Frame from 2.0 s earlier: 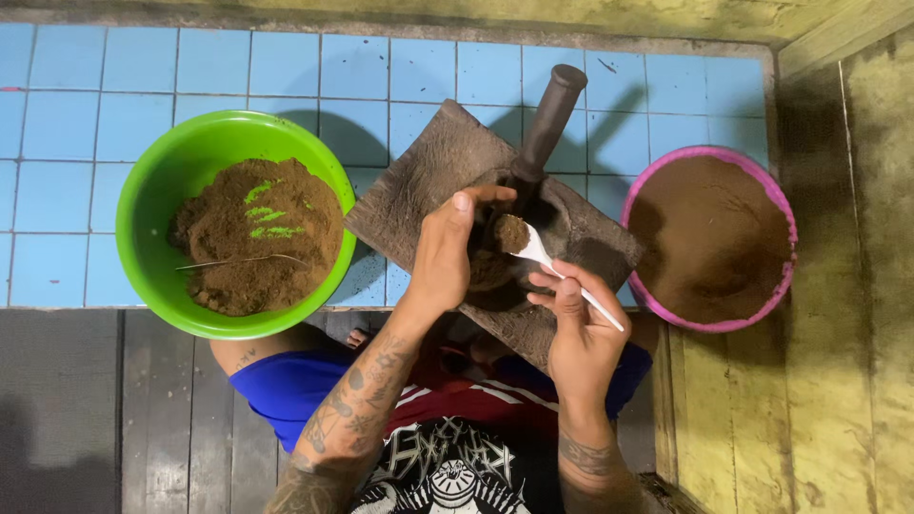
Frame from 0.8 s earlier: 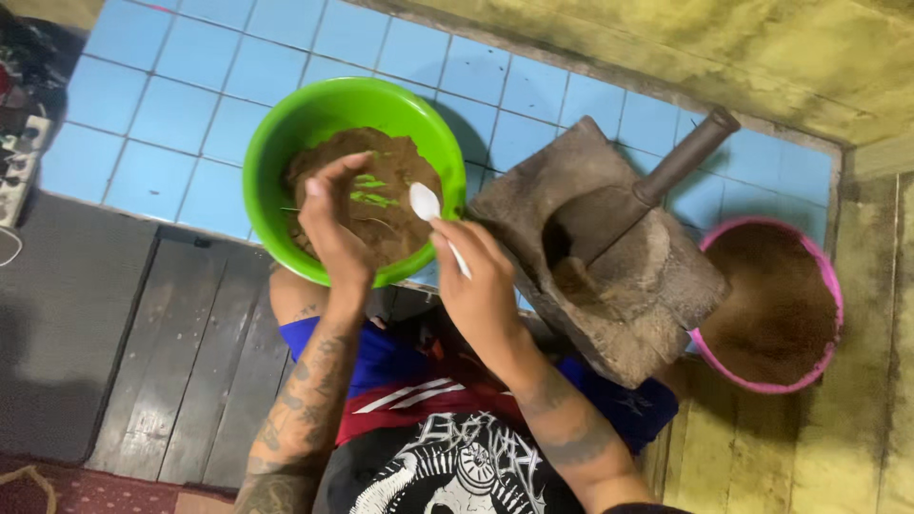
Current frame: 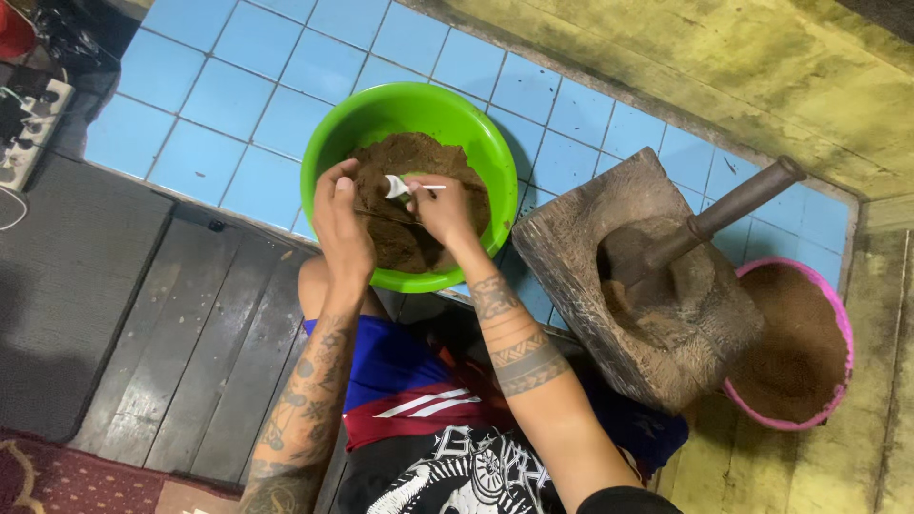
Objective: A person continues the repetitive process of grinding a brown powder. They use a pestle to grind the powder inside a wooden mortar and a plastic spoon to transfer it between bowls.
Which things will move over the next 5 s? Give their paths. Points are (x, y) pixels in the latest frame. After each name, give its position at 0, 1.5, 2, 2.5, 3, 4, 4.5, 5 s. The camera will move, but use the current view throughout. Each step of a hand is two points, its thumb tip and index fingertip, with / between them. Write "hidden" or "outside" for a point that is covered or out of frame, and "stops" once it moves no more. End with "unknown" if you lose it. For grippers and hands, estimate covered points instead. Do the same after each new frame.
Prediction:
white plastic spoon: (410, 187) (680, 280) (702, 322) (701, 328) (578, 299) (414, 195) (467, 207) (548, 251)
left hand: (341, 181)/(352, 163) (577, 208)/(606, 184) (649, 240)/(667, 231) (642, 261)/(658, 241) (499, 228)/(522, 205) (341, 174)/(364, 157) (378, 172)/(400, 149) (443, 194)/(482, 164)
right hand: (415, 185)/(404, 180) (701, 292)/(685, 268) (717, 335)/(705, 314) (714, 346)/(703, 321) (592, 317)/(576, 297) (411, 192)/(402, 187) (478, 209)/(467, 195) (564, 257)/(547, 237)

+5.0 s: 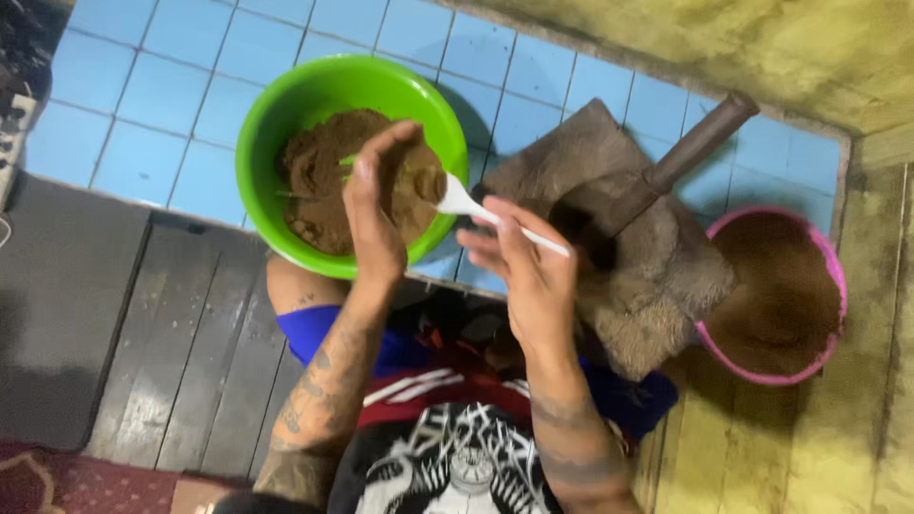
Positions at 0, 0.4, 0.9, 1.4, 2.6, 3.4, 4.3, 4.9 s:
white plastic spoon: (491, 216) (631, 255) (674, 286) (676, 280) (392, 133) (367, 159) (398, 163) (463, 162)
left hand: (359, 164)/(410, 129) (495, 188)/(538, 161) (575, 216)/(599, 187) (578, 211)/(598, 184) (297, 115)/(315, 110) (293, 106)/(317, 98) (247, 99)/(336, 90) (306, 85)/(401, 79)
right hand: (505, 220)/(491, 202) (651, 271)/(637, 242) (686, 300)/(677, 274) (679, 298)/(672, 273) (395, 137)/(386, 125) (365, 155)/(358, 152) (402, 157)/(391, 148) (465, 153)/(451, 144)

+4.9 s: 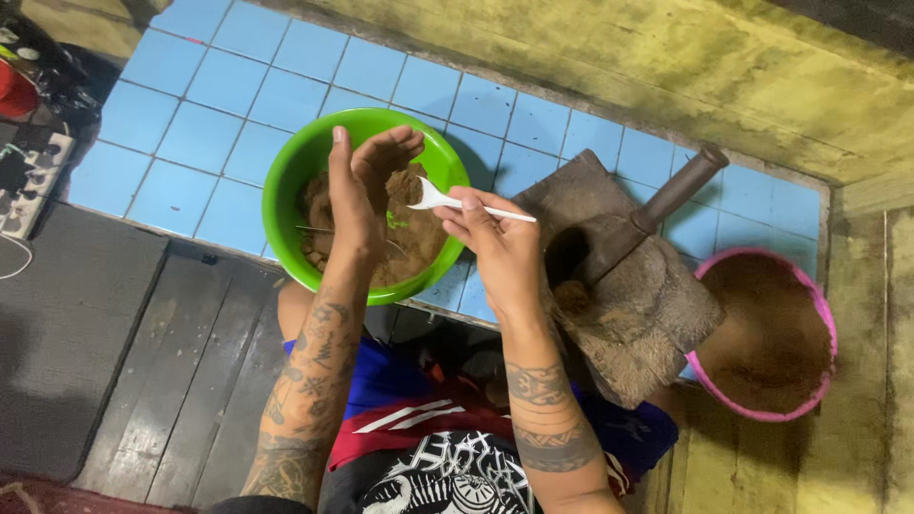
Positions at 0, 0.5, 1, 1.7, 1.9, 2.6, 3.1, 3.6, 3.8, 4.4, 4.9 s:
white plastic spoon: (466, 204) (601, 250) (664, 299) (662, 295) (656, 303) (669, 309) (664, 311) (665, 308) (686, 312) (606, 304) (585, 305)
left hand: (332, 136)/(413, 131) (483, 151)/(547, 156) (571, 200)/(608, 205) (563, 194)/(605, 200) (562, 195)/(604, 201) (557, 197)/(598, 195) (564, 202)/(601, 200) (564, 204)/(600, 200) (561, 204)/(597, 201) (579, 218)/(583, 197) (563, 206)/(571, 191)
right hand: (468, 197)/(456, 188) (617, 249)/(599, 232) (682, 301)/(663, 284) (677, 297)/(658, 280) (670, 305)/(653, 290) (680, 315)/(666, 297) (673, 311)/(656, 298) (663, 309)/(649, 296) (686, 319)/(674, 305) (617, 312)/(604, 310) (587, 311)/(569, 306)

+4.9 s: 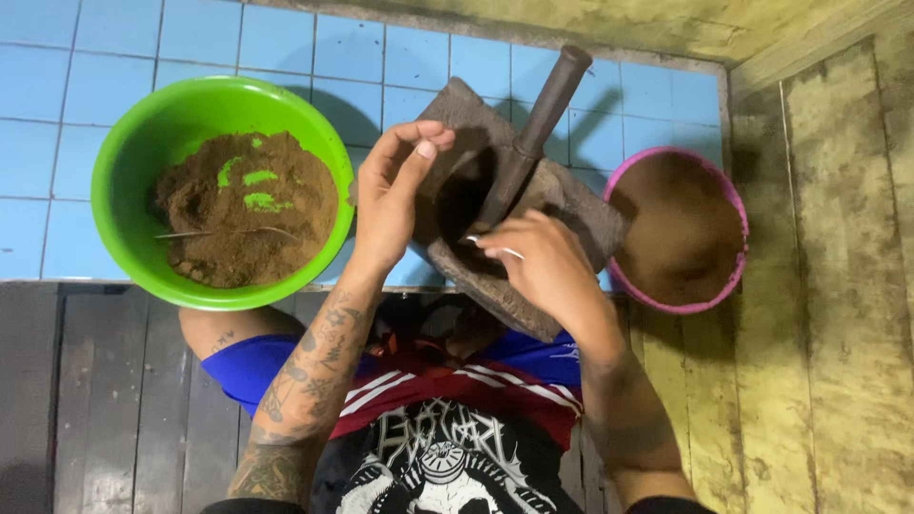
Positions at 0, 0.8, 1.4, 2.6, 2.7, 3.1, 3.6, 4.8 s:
white plastic spoon: (490, 244) (306, 212) (269, 139) (268, 167) (270, 161) (459, 157) (544, 226) (537, 215)
left hand: (429, 145)/(438, 126) (123, 196)/(181, 167) (113, 164)/(157, 156) (47, 181)/(139, 143) (55, 172)/(145, 137) (198, 141)/(281, 99) (443, 191)/(476, 159) (420, 176)/(461, 27)
right hand: (493, 250)/(475, 249) (313, 212)/(292, 201) (277, 135)/(260, 132) (274, 156)/(262, 152) (277, 150)/(268, 151) (480, 152)/(463, 141) (545, 227)/(529, 217) (542, 205)/(530, 198)

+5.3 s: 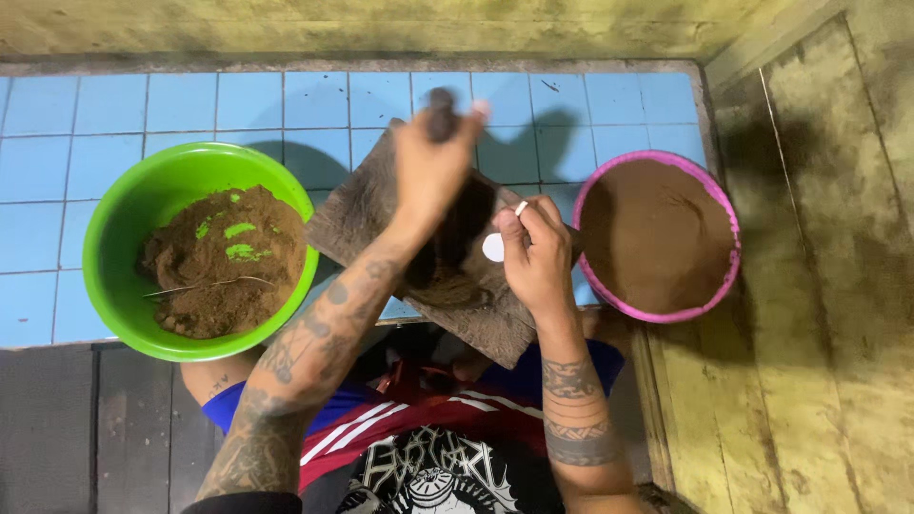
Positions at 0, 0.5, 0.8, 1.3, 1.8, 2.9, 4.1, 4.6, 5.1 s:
white plastic spoon: (504, 231) (487, 227) (468, 251) (479, 236) (467, 238) (470, 232) (465, 230) (461, 233) (464, 238)
dark cylindrical pestle: (446, 178) (410, 285) (408, 296) (407, 322) (417, 299) (413, 299) (400, 292) (417, 299) (414, 322)
left hand: (483, 106)/(471, 126) (439, 282)/(415, 308) (435, 296)/(415, 326) (446, 337)/(417, 366) (449, 315)/(426, 342) (439, 302)/(420, 330) (418, 285)/(403, 318) (447, 309)/(432, 337) (457, 344)/(424, 368)
right hand: (507, 213)/(500, 226) (486, 227)/(479, 221) (483, 263)/(464, 257) (501, 243)/(480, 247) (483, 247)/(463, 248) (471, 237)/(461, 237) (470, 224)/(460, 227) (466, 231)/(456, 232) (471, 240)/(460, 238)

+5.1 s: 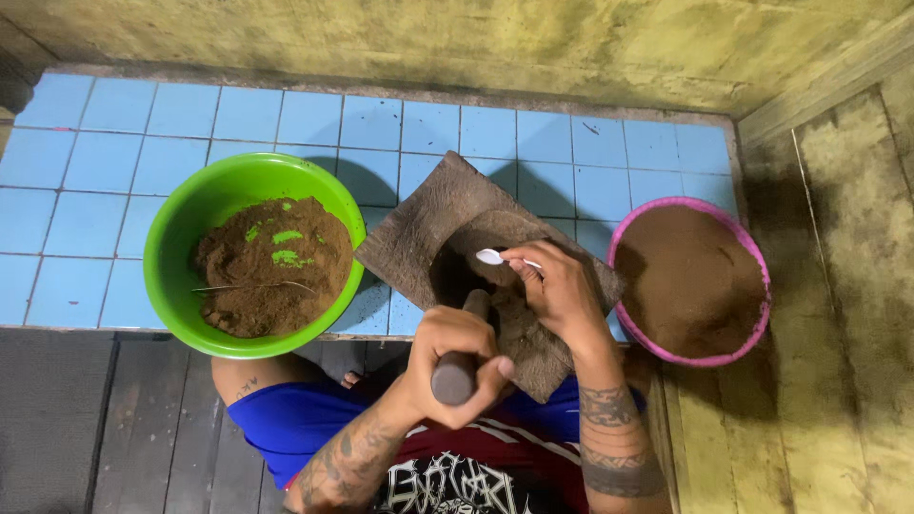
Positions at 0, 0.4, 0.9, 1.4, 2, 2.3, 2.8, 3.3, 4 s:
dark cylindrical pestle: (466, 336) (460, 313) (464, 314) (469, 329) (464, 345) (461, 315) (473, 353) (467, 326) (479, 327)
left hand: (513, 361)/(475, 382) (498, 358)/(466, 353) (487, 378)/(458, 363) (507, 364)/(470, 381) (510, 374)/(468, 392) (488, 325)/(467, 341) (529, 412)/(474, 422) (494, 342)/(466, 362) (508, 347)/(478, 362)
right hand: (514, 263)/(502, 259) (516, 254)/(505, 253) (517, 256)/(505, 255) (529, 258)/(507, 252) (520, 287)/(503, 282) (532, 263)/(504, 269) (520, 244)/(514, 252) (507, 283)/(494, 282) (502, 264)/(497, 266)

